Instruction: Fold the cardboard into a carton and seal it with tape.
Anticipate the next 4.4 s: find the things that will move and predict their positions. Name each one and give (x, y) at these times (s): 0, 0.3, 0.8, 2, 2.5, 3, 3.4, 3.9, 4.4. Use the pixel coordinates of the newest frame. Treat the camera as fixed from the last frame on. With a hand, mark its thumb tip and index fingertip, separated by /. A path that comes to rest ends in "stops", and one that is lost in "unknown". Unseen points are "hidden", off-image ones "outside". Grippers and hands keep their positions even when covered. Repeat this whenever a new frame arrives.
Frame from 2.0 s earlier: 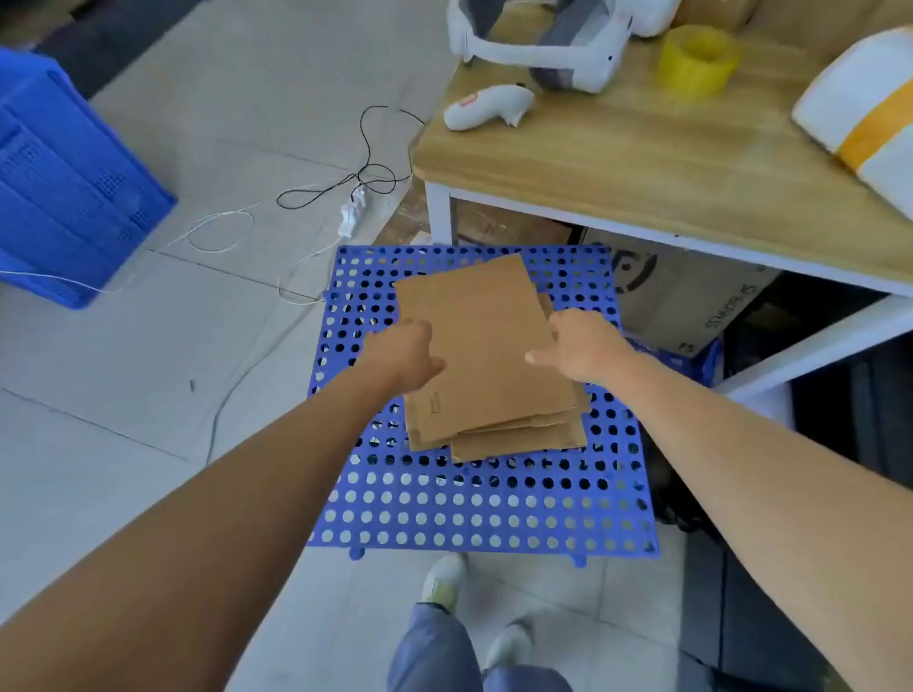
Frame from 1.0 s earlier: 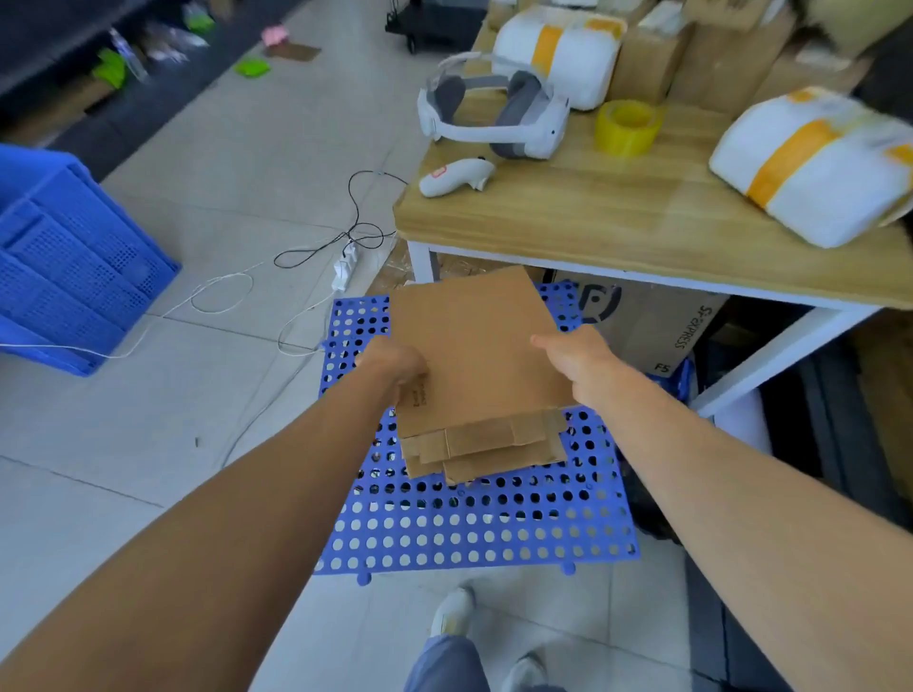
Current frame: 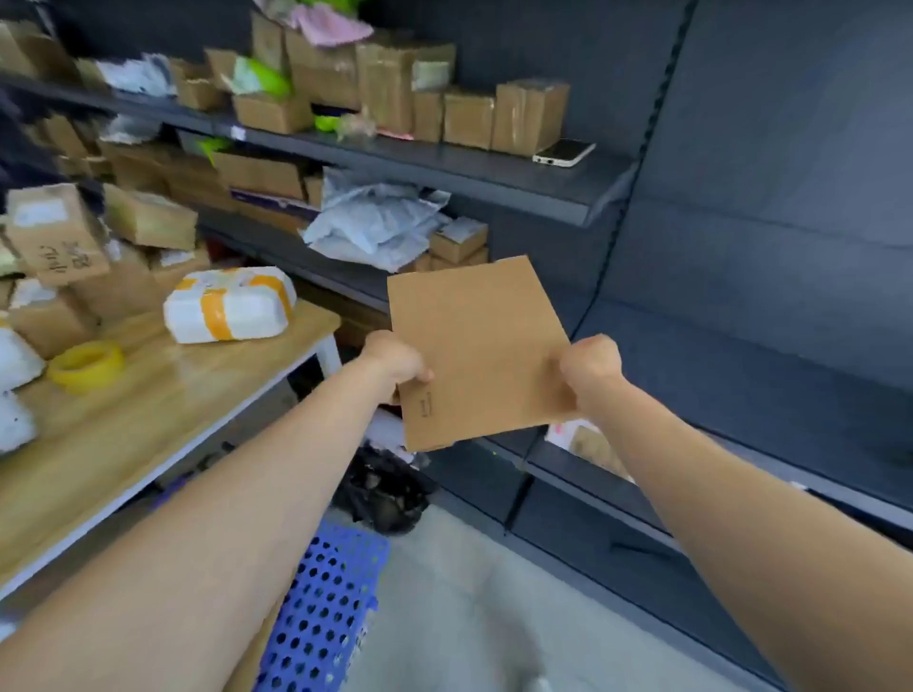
brown cardboard carton: (482, 351) (630, 355) (748, 344) (793, 341) (805, 343) (808, 337) (806, 335) (789, 333) (797, 331)
left hand: (436, 373)/(420, 357) (578, 367)/(572, 352) (693, 363)/(687, 350) (764, 285)/(707, 277) (763, 294)/(709, 284) (764, 300)/(716, 282) (781, 304)/(774, 297) (772, 292)/(748, 294) (766, 289)/(741, 290)
right hand: (569, 355)/(567, 356) (715, 373)/(721, 376) (827, 361)/(837, 361) (857, 320)/(853, 316) (851, 305)/(856, 315) (849, 299)/(866, 318) (855, 298)/(909, 314) (864, 325)/(886, 319) (874, 319)/(882, 303)

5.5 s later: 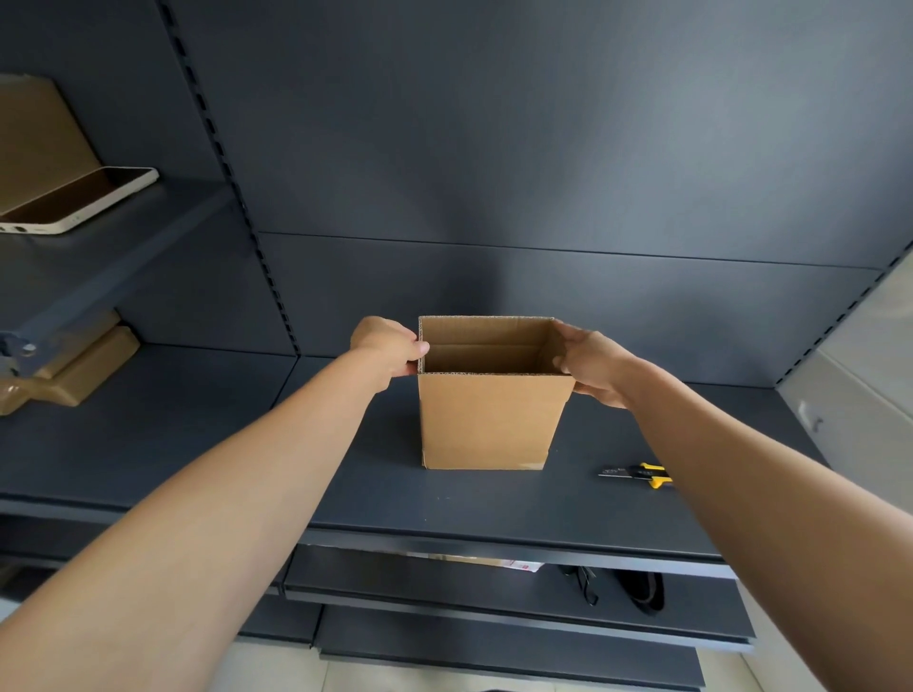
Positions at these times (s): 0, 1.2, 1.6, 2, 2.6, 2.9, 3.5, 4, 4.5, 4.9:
brown cardboard carton: (489, 394) (495, 396) (499, 400) (497, 396) (494, 399) (494, 400) (499, 406) (499, 410) (499, 413) (499, 422)
left hand: (423, 349)/(415, 342) (475, 368)/(441, 383) (471, 380)/(431, 379) (463, 377)/(425, 372) (461, 382)/(438, 370) (466, 364)/(455, 376) (466, 399)/(466, 386) (468, 398)/(467, 387) (467, 394)/(466, 386) (469, 393)/(458, 385)
right hand: (563, 362)/(549, 321) (570, 362)/(553, 333) (569, 351)/(558, 336) (548, 356)/(557, 339) (541, 383)/(532, 351) (549, 384)/(542, 338) (563, 316)/(547, 347) (555, 341)/(547, 349) (541, 348)/(536, 350) (536, 387)/(531, 366)

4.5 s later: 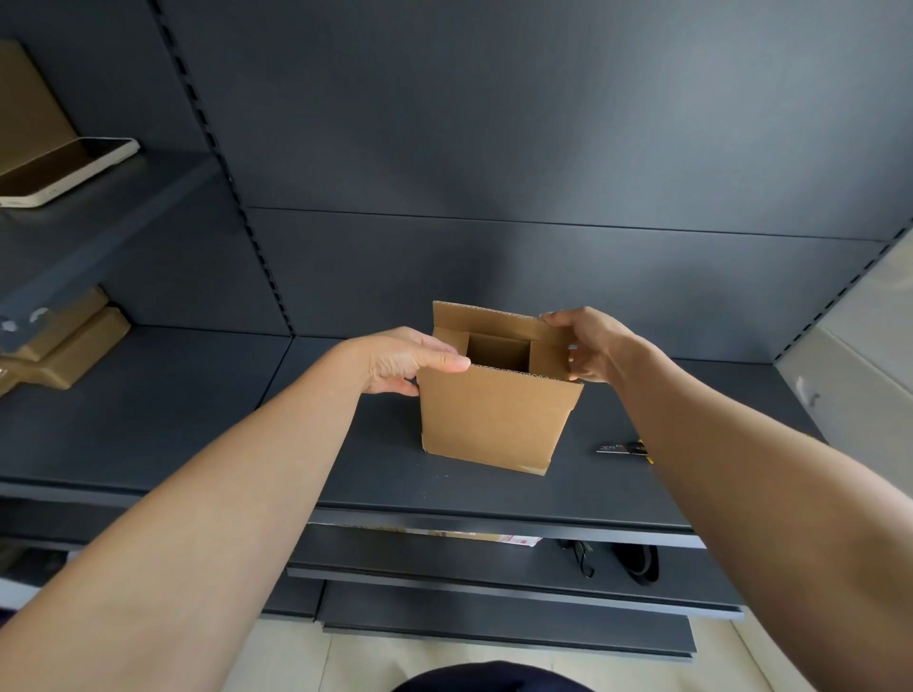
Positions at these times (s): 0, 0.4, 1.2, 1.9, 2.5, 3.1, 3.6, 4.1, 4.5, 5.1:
brown cardboard carton: (498, 390) (497, 399) (495, 399) (492, 398) (492, 396) (495, 396) (508, 397) (552, 401) stops
yellow tape roll: (814, 448) (814, 448) (814, 448) (814, 448) (814, 448) (814, 448) (814, 448) (857, 475) (852, 473) (882, 336)
left hand: (466, 370)/(464, 362) (467, 369)/(456, 362) (469, 355)/(458, 328) (467, 345)/(458, 322) (464, 334)/(426, 325) (461, 336)/(426, 323) (499, 348)/(492, 337) (532, 345)/(523, 338) (535, 349)/(525, 337) (533, 353)/(527, 337)
right hand: (540, 324)/(535, 326) (535, 363)/(530, 343) (535, 357)/(527, 344) (528, 339)/(539, 334) (527, 341)/(554, 333) (530, 353)/(558, 331) (544, 348)/(574, 332) (748, 458)/(783, 438) (765, 494)/(778, 485) (672, 329)/(675, 341)

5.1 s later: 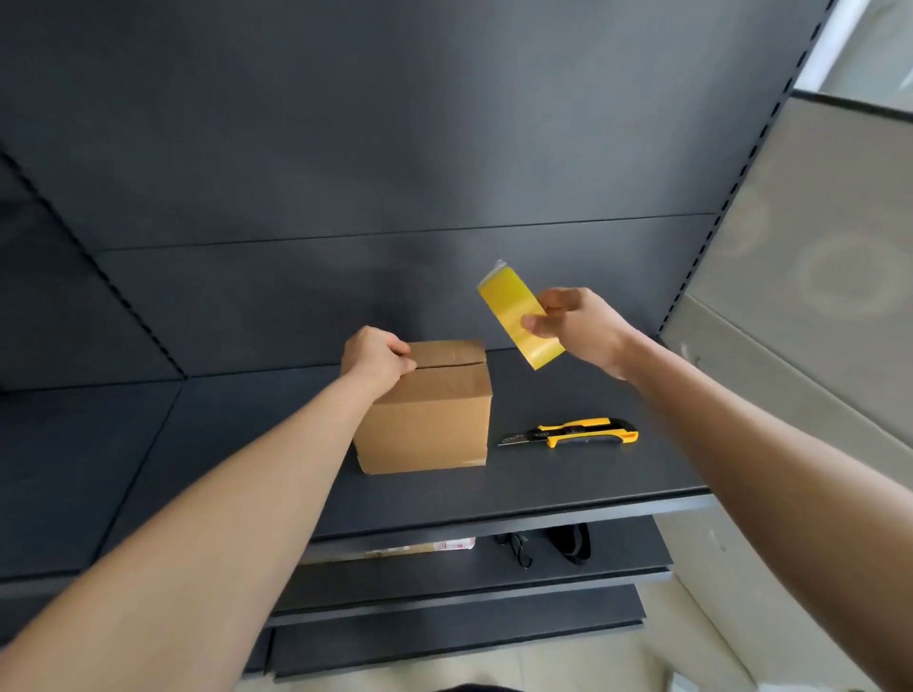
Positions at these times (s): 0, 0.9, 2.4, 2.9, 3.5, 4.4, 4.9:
brown cardboard carton: (427, 407) (409, 406) (409, 413) (416, 417) (412, 398) stops
yellow tape roll: (521, 315) (417, 331) (385, 353) (414, 358) (456, 319) (415, 323) (413, 331)
left hand: (411, 361)/(406, 346) (387, 276)/(390, 306) (354, 319)/(380, 332) (365, 327)/(388, 338) (378, 316)/(392, 347) (356, 344)/(363, 348) (321, 343)/(328, 348)
right hand: (522, 320)/(526, 331) (426, 317)/(420, 319) (386, 338)/(408, 356) (451, 351)/(457, 339) (486, 299)/(470, 282) (437, 305)/(413, 271) (416, 315)/(402, 284)

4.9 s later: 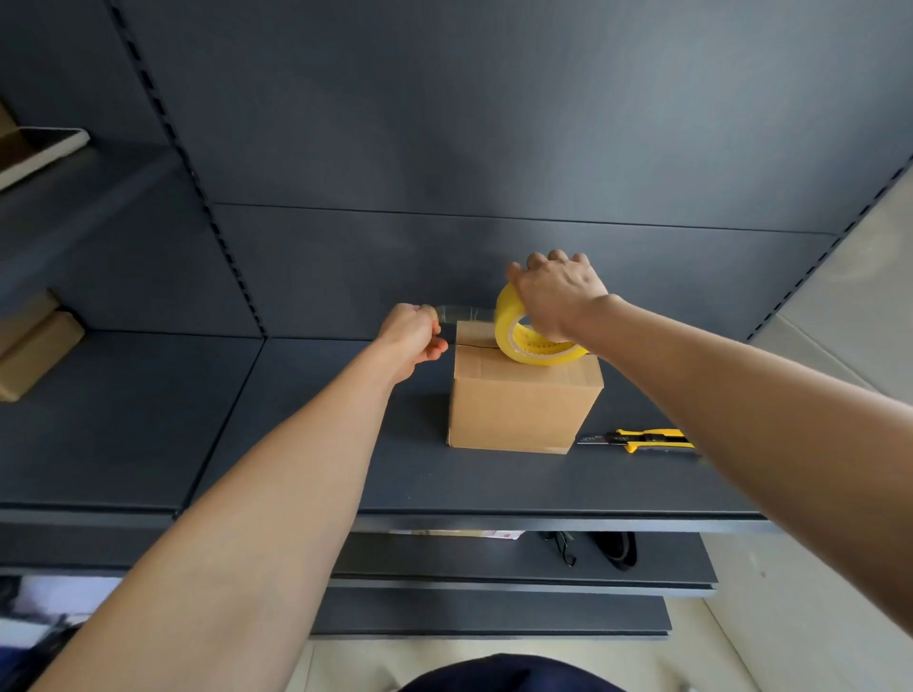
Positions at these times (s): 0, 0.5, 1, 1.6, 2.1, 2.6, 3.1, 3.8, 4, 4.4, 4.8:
brown cardboard carton: (521, 391) (521, 391) (521, 391) (519, 392) (532, 392) (539, 392) (545, 392) (546, 388) (548, 386) stops
yellow tape roll: (542, 321) (528, 326) (530, 321) (530, 320) (545, 318) (585, 322) (598, 322) (664, 333) (674, 355) (663, 349) (652, 345)
left hand: (425, 321)/(434, 327) (429, 339)/(435, 355) (443, 349)/(448, 368) (466, 322)/(460, 332) (469, 331)/(458, 322) (478, 332)/(450, 335) (485, 334)/(473, 341) stops
right hand: (531, 305)/(518, 272) (521, 300)/(495, 276) (516, 304)/(492, 278) (514, 307)/(489, 276) (559, 296)/(526, 258) (596, 297)/(561, 263) (616, 300)/(588, 264) (647, 307)/(588, 294) (656, 323)/(600, 313) (651, 327)/(597, 309) (640, 335)/(592, 302)

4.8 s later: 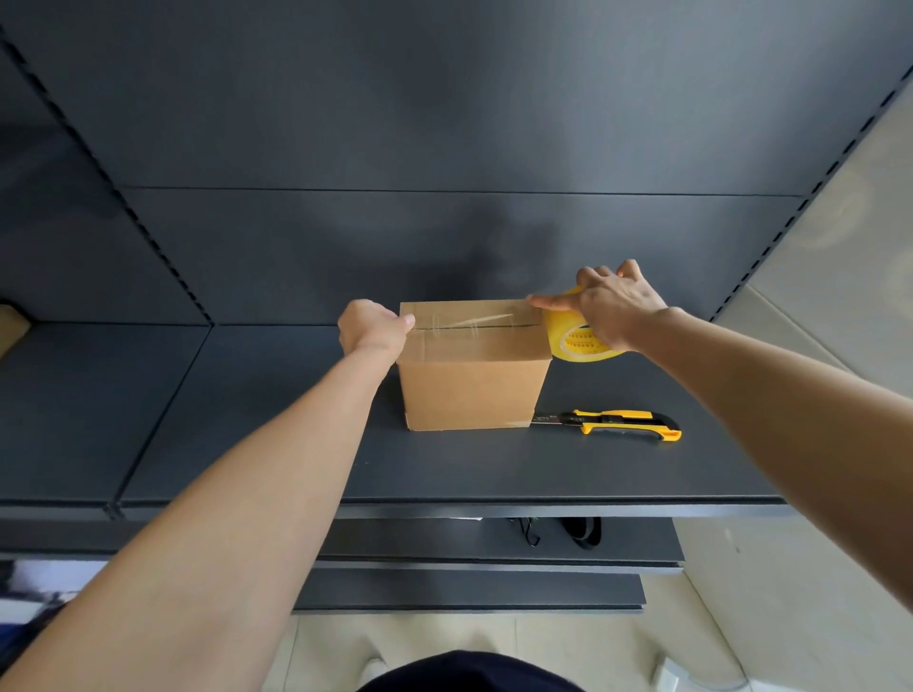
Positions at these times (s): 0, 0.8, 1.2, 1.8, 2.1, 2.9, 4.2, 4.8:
brown cardboard carton: (474, 365) (463, 368) (446, 372) (444, 371) (446, 371) (420, 366) (403, 339) (399, 330)
yellow tape roll: (589, 324) (579, 363) (555, 390) (549, 392) (548, 394) (505, 422) (453, 419) (441, 427)
left hand: (409, 317)/(401, 321) (403, 311)/(396, 315) (380, 304)/(379, 317) (438, 311)/(367, 308) (421, 301)/(370, 312) (453, 325)/(395, 288) (433, 345)/(436, 315) (418, 335)/(417, 316)
right hand: (579, 313)/(525, 280) (594, 347)/(571, 305) (555, 364)/(544, 340) (543, 363)/(534, 345) (541, 367)/(533, 348) (473, 376)/(481, 375) (421, 372)/(433, 386) (423, 406)/(428, 404)

